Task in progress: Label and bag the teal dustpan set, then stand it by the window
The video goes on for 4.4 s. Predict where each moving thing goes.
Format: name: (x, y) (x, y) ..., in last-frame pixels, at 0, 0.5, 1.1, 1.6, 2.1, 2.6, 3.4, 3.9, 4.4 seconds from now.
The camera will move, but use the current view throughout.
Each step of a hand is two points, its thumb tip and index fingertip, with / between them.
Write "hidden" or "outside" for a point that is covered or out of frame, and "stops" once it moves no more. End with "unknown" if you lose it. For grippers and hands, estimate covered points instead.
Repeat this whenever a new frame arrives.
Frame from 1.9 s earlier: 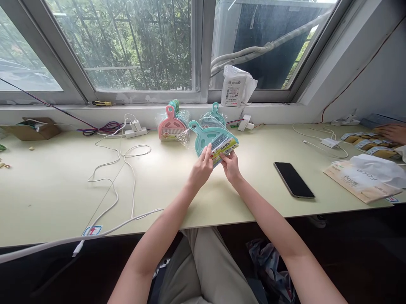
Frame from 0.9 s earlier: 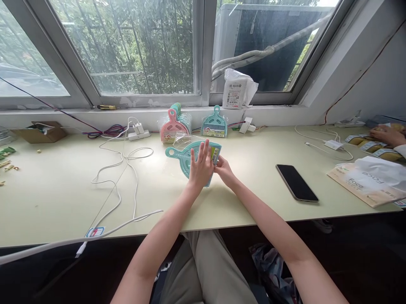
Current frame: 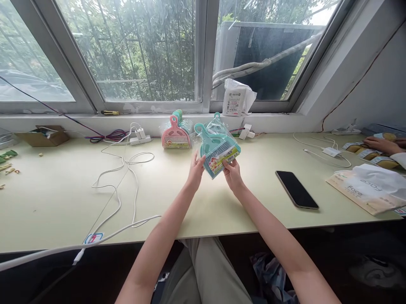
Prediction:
teal dustpan set in clear bag: (218, 149) (220, 148) (215, 153) (216, 153) (213, 155) (197, 156) (204, 161) (208, 163) (209, 163)
left hand: (205, 155)/(197, 146) (213, 161)/(211, 153) (210, 161)/(209, 156) (212, 165)/(209, 158) (211, 165)/(205, 158) (192, 162)/(193, 159) (197, 167)/(199, 165) (204, 169)/(205, 166) (204, 169)/(205, 166)

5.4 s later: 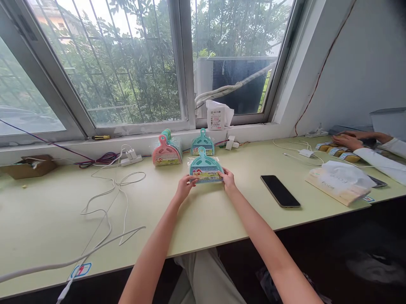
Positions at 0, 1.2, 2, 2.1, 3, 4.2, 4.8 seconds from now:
teal dustpan set in clear bag: (205, 168) (201, 169) (198, 168) (198, 169) (193, 169) (165, 156) (166, 155)
left hand: (199, 182)/(199, 179) (193, 177)/(192, 174) (188, 174)/(188, 173) (187, 175)/(187, 173) (180, 178)/(179, 178) (167, 171)/(169, 168) (163, 163)/(153, 157)
right hand: (218, 171)/(219, 167) (214, 169)/(215, 166) (211, 172)/(213, 166) (211, 173)/(212, 166) (207, 177)/(205, 175) (178, 162)/(178, 156) (178, 161)/(180, 154)

